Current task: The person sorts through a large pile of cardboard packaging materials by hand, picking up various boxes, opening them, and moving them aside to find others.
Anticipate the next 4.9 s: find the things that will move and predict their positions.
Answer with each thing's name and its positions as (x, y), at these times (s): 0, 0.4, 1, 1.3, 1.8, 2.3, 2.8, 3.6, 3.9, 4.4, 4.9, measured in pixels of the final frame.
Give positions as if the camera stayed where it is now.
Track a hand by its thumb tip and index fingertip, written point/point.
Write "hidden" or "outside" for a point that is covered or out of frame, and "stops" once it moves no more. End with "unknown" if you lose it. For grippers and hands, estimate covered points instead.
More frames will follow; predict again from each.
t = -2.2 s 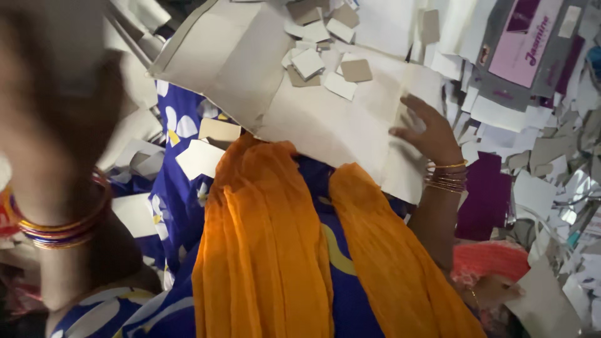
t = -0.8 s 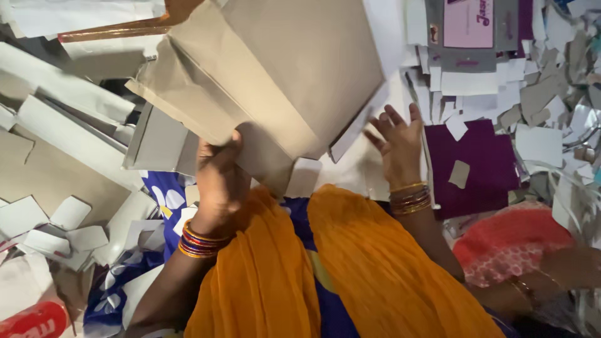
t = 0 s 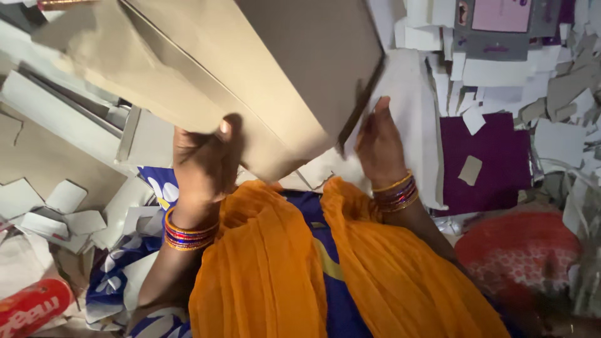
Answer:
glossy purple cardboard box: (239, 66) (261, 71) (362, 70) (395, 60) (353, 24) (244, 80) (271, 56) (355, 52) (386, 43) (407, 47) (389, 68)
left hand: (225, 122)/(208, 98) (184, 117)/(157, 87) (311, 152)/(302, 97) (319, 166)/(295, 101) (260, 126)/(249, 116) (190, 105)/(239, 78) (235, 107)/(206, 77) (323, 131)/(315, 99) (251, 100)/(222, 46) (207, 100)/(227, 77) (242, 113)/(237, 73)
right hand: (383, 106)/(365, 88) (374, 123)/(371, 106) (366, 130)/(376, 113) (318, 166)/(313, 135) (408, 100)/(413, 80) (335, 142)/(329, 126) (356, 136)/(349, 134) (409, 107)/(373, 99) (400, 112)/(388, 98) (416, 108)/(401, 102) (419, 121)/(420, 114)

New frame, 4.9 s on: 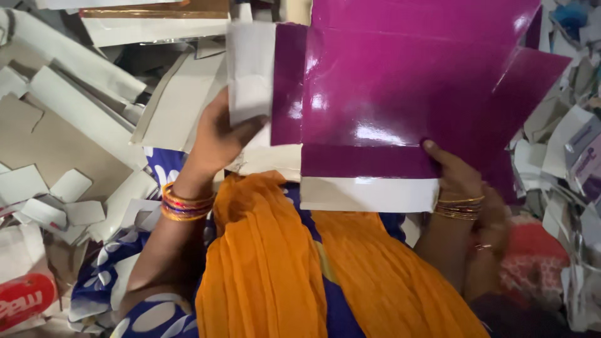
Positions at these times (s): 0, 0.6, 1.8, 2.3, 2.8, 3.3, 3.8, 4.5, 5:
glossy purple cardboard box: (399, 89) (406, 77) (390, 63) (443, 56) (413, 66) (518, 82) (349, 85) (324, 74) (357, 55)
left hand: (264, 121)/(263, 86) (303, 130)/(302, 115) (295, 126)/(297, 129) (299, 150)/(286, 86) (273, 109)/(283, 103) (292, 140)/(292, 115) (274, 99)/(260, 71) (266, 102)/(265, 95) (300, 96)/(296, 88)
right hand: (427, 141)/(428, 135) (405, 129)/(384, 125) (380, 123)/(381, 109) (435, 118)/(438, 102) (429, 113)/(442, 101) (492, 111)/(496, 107) (403, 135)/(404, 123) (416, 128)/(439, 103) (397, 89)/(377, 90)

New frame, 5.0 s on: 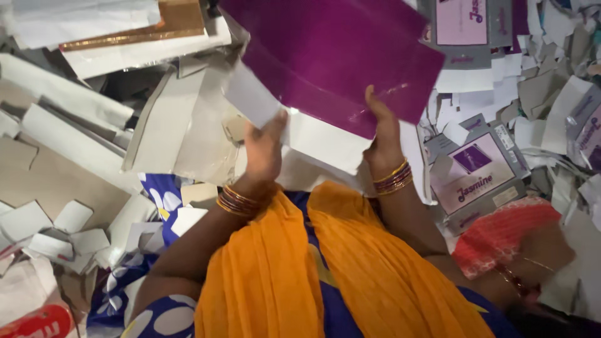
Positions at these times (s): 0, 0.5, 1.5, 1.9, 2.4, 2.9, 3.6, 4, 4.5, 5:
glossy purple cardboard box: (333, 61) (320, 49) outside outside outside outside stops
grey and pink Jasmine cardboard box: (47, 180) (47, 180) (47, 180) (47, 180) (47, 180) (47, 180) (47, 180) outside outside (222, 127)
left hand: (278, 113)/(274, 106) (282, 128)/(282, 123) (290, 137)/(283, 115) (290, 132)/(286, 114) (279, 140)/(273, 123) (281, 127)/(278, 108) (91, 170)/(17, 177) (115, 156)/(54, 170) (27, 167)/(5, 148) (304, 191)/(294, 173)
right hand: (373, 89)/(355, 93) (454, 101)/(431, 97) (478, 50)/(485, 58) (474, 60)/(493, 63) (493, 27)/(505, 28) (445, 82)/(456, 100) (303, 163)/(292, 131) (302, 172)/(288, 149) (307, 166)/(297, 135) (298, 140)/(292, 141)

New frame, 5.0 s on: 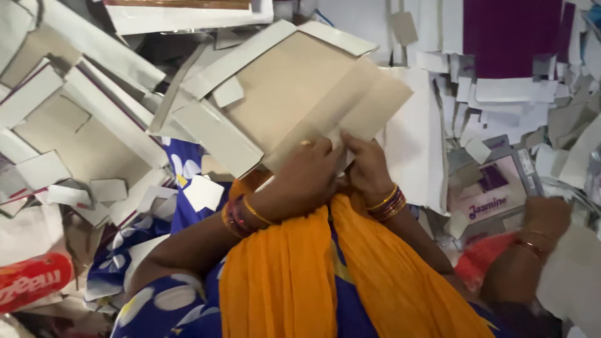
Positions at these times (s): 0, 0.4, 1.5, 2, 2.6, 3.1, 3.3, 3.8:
grey and pink Jasmine cardboard box: (286, 99) (404, 77) (411, 67) (458, 86) (434, 90) (461, 89) (440, 76) (435, 57)
left hand: (343, 178)/(336, 159) (311, 158)/(305, 152) (338, 166)/(339, 140) (306, 99)/(264, 39) (318, 141)/(276, 64) (297, 121)/(282, 67) (348, 136)/(339, 84) (338, 152)/(340, 133)
right hand: (345, 128)/(335, 128) (414, 107)/(412, 99) (431, 106)/(429, 98) (490, 145)/(505, 131) (479, 131)/(491, 121) (518, 138)/(535, 124) (482, 131)/(503, 115) (468, 110)/(465, 116)

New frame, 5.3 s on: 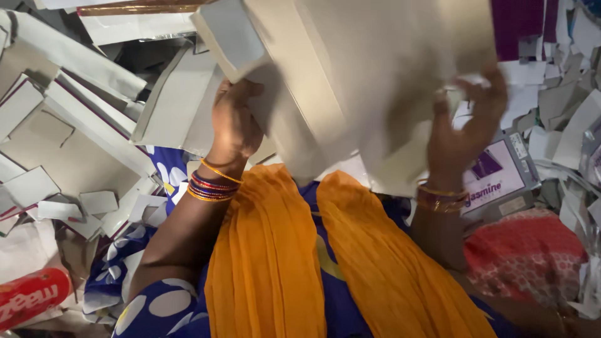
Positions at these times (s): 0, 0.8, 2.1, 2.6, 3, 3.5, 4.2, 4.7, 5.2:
grey and pink Jasmine cardboard box: (357, 75) (395, 66) (412, 86) (403, 82) (423, 81) (562, 79) (337, 82) (367, 69) (359, 76)
left hand: (255, 86)/(258, 67) (249, 68)/(237, 50) (280, 92)/(276, 80) (305, 120)/(302, 87) (298, 133)/(313, 119) (308, 122)/(313, 87) (280, 140)/(278, 77) (284, 143)/(281, 75) (230, 79)/(225, 48)
right hand: (438, 93)/(464, 82) (431, 106)/(437, 94) (486, 129)/(502, 113) (493, 125)/(509, 108) (526, 112)/(546, 97) (467, 104)/(489, 69) (374, 169)/(377, 125) (454, 116)/(447, 98) (435, 124)/(458, 103)

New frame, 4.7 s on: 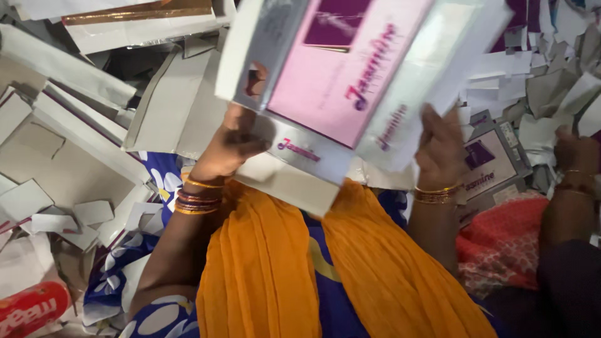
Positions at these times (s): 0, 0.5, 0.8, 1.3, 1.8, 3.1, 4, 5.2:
grey and pink Jasmine cardboard box: (343, 70) (332, 78) (331, 67) (348, 50) (336, 44) (334, 74) outside outside
flattened cardboard box with white and purple flaps: (58, 169) (58, 169) (58, 169) (58, 169) (58, 169) (58, 169) (58, 169) outside
left hand: (267, 150)/(258, 83) (206, 92)/(198, 62) (205, 95)/(185, 63) (269, 117)/(270, 91) (244, 110)/(216, 73) (179, 77)/(177, 60) (35, 146)/outside outside
right hand: (433, 109)/(425, 92) (416, 118)/(436, 96) (410, 114)/(428, 94) (400, 113)/(423, 87) (384, 114)/(399, 92) (430, 97)/(442, 84) (437, 55)/(459, 46) (293, 140)/(283, 125)

